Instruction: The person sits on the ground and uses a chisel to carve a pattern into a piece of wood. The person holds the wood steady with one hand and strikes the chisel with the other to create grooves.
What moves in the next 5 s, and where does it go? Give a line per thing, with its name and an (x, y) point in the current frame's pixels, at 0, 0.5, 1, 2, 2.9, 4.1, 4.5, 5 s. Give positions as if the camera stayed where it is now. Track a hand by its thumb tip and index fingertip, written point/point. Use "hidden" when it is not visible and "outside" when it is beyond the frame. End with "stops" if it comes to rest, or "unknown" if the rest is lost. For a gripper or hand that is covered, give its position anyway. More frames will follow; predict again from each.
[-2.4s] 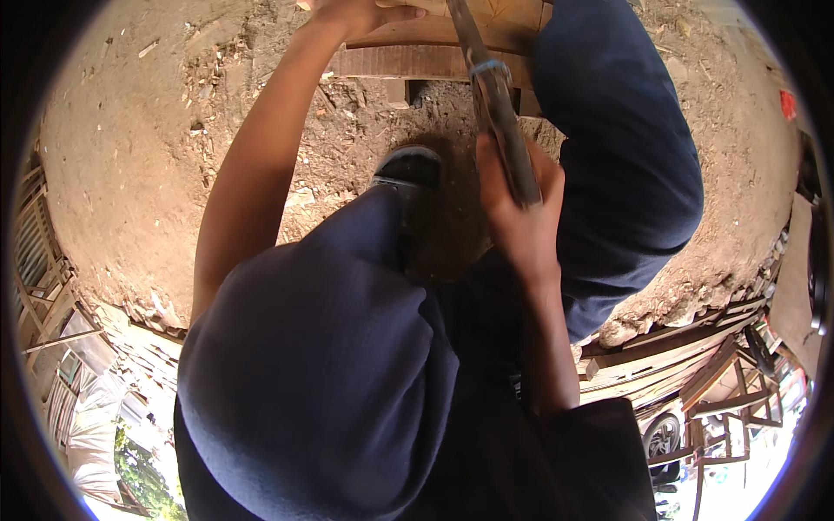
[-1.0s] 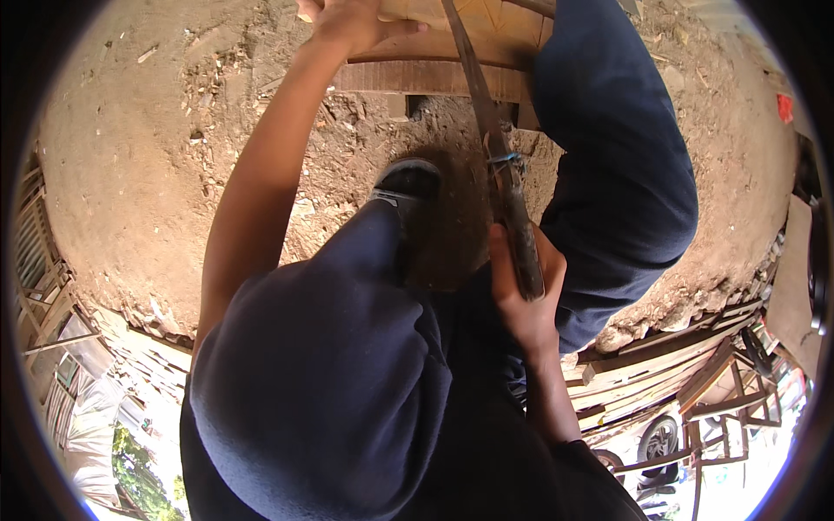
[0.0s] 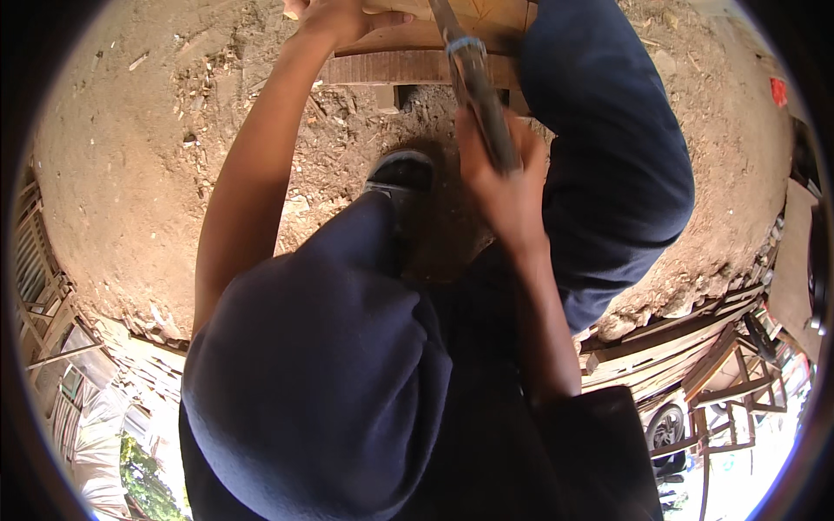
hand saw with dark handle and blue binding: (465, 47) (474, 64) (491, 158) (489, 152) (502, 172) (455, 22) (455, 18) (452, 5)
right hand: (462, 140)/(463, 146) (468, 151)/(469, 160) (477, 221)/(476, 225) (485, 230)/(489, 244) (497, 233)/(498, 238) (467, 86)/(472, 116) (461, 84)/(463, 116) (462, 63)/(456, 98)

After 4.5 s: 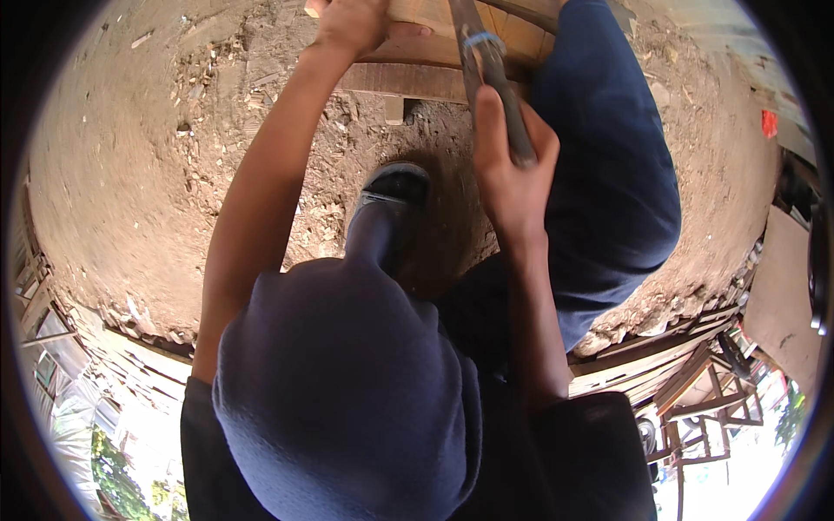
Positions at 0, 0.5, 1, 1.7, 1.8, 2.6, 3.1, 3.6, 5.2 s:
hand saw with dark handle and blue binding: (482, 43) (483, 30) (489, 78) (486, 39) (488, 60) (484, 52) (490, 79) (505, 115) (506, 134)
left hand: (408, 29)/outside (398, 33)/outside (397, 33)/outside (388, 29)/outside (388, 22)/outside outside outside outside outside
right hand: (480, 109)/(476, 139) (484, 88)/(471, 120) (483, 131)/(476, 159) (474, 102)/(471, 136) (476, 119)/(474, 153) (478, 117)/(473, 148) (484, 144)/(480, 167) (496, 161)/(485, 196) (505, 187)/(493, 210)

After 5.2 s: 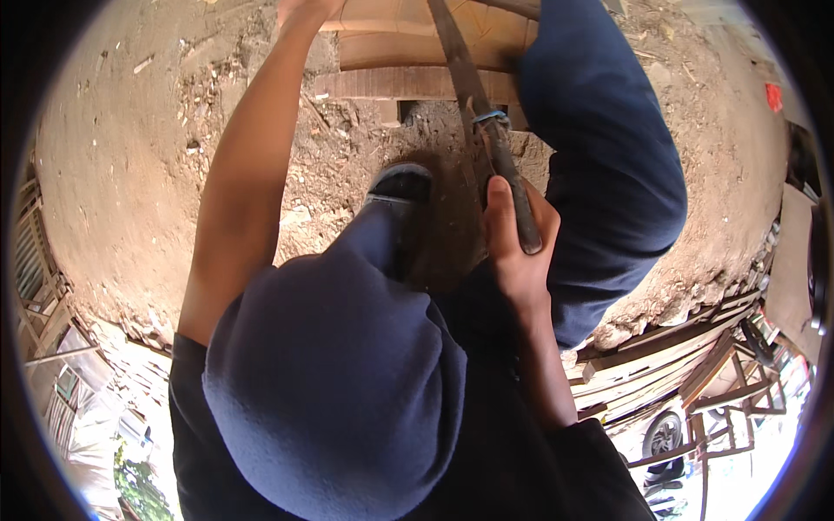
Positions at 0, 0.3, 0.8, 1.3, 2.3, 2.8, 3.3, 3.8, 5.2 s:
hand saw with dark handle and blue binding: (489, 117) (466, 51) (473, 97) (475, 77) (452, 34) (465, 82) (497, 152) (475, 106) (466, 46)
right hand: (491, 170)/(485, 195) (473, 108)/(472, 144) (471, 156)/(475, 178) (472, 133)/(473, 164) (447, 88)/(455, 111) (465, 149)/(465, 171) (496, 220)/(495, 235) (468, 171)/(469, 193) (471, 101)/(467, 133)

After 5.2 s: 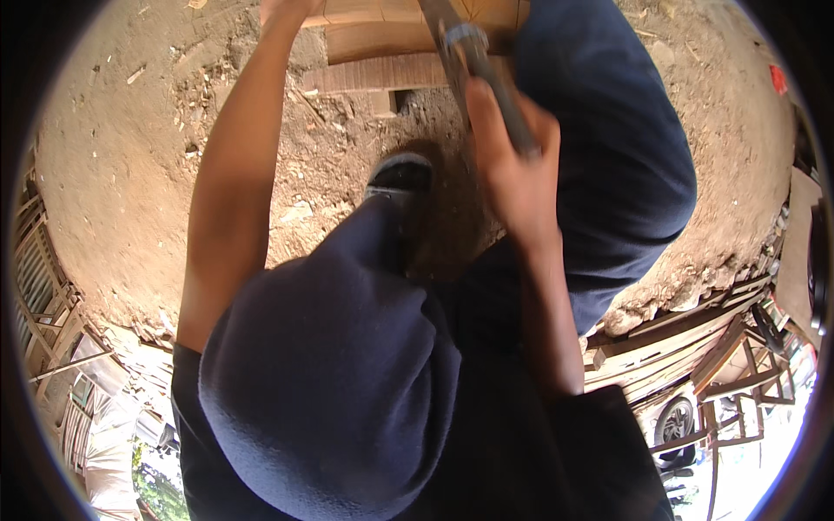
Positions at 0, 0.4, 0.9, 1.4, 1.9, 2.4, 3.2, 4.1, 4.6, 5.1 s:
hand saw with dark handle and blue binding: (464, 36) (451, 25) (468, 89) (491, 109) (469, 55) (452, 29) (449, 30) (451, 34) (478, 101) (479, 95)
right hand: (471, 94)/(468, 128) (455, 84)/(461, 115) (465, 159)/(469, 177) (490, 174)/(486, 195) (478, 120)/(474, 149) (460, 106)/(457, 127) (445, 100)/(448, 119) (444, 95)/(447, 118) (479, 163)/(474, 173) (480, 160)/(476, 172)

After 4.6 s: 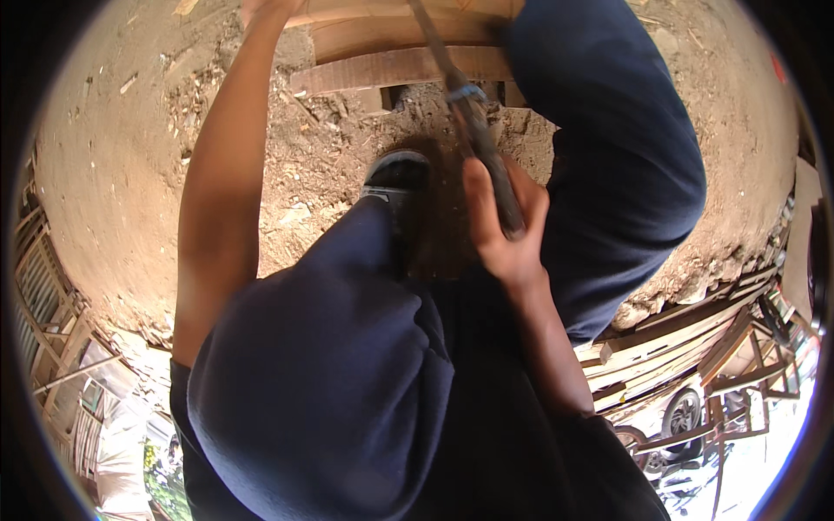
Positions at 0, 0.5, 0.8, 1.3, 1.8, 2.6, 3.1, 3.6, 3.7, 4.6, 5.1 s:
hand saw with dark handle and blue binding: (464, 95) (465, 88) (464, 93) (462, 81) (433, 12) (438, 25) (432, 3) (439, 32) (482, 100) (473, 80) (438, 20)
right hand: (468, 161)/(465, 171) (469, 158)/(467, 170) (472, 156)/(466, 168) (466, 152)/(467, 173) (447, 77)/(459, 116) (448, 87)/(459, 127) (430, 35)/(446, 74) (450, 96)/(458, 132) (495, 171)/(489, 197) (477, 153)/(480, 182) (453, 82)/(453, 116)

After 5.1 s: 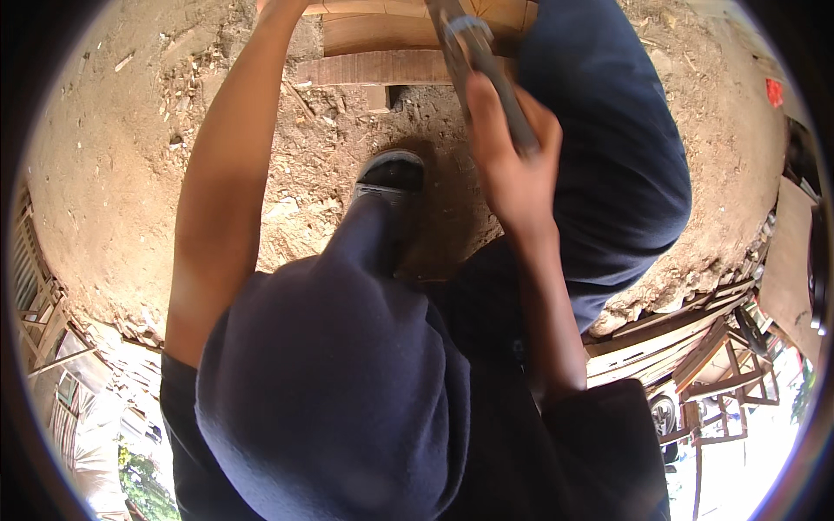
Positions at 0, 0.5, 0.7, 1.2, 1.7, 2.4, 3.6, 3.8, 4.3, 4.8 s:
hand saw with dark handle and blue binding: (467, 29) (459, 14) (512, 114) (485, 56) (457, 16) (496, 103) (495, 113) (457, 3) (468, 47) (496, 108)
right hand: (473, 89)/(467, 121) (465, 73)/(463, 107) (517, 183)/(500, 198) (489, 114)/(483, 145) (453, 63)/(454, 92) (495, 175)/(496, 201) (494, 187)/(487, 196) (460, 74)/(461, 103) (470, 113)/(466, 140) (499, 176)/(492, 201)

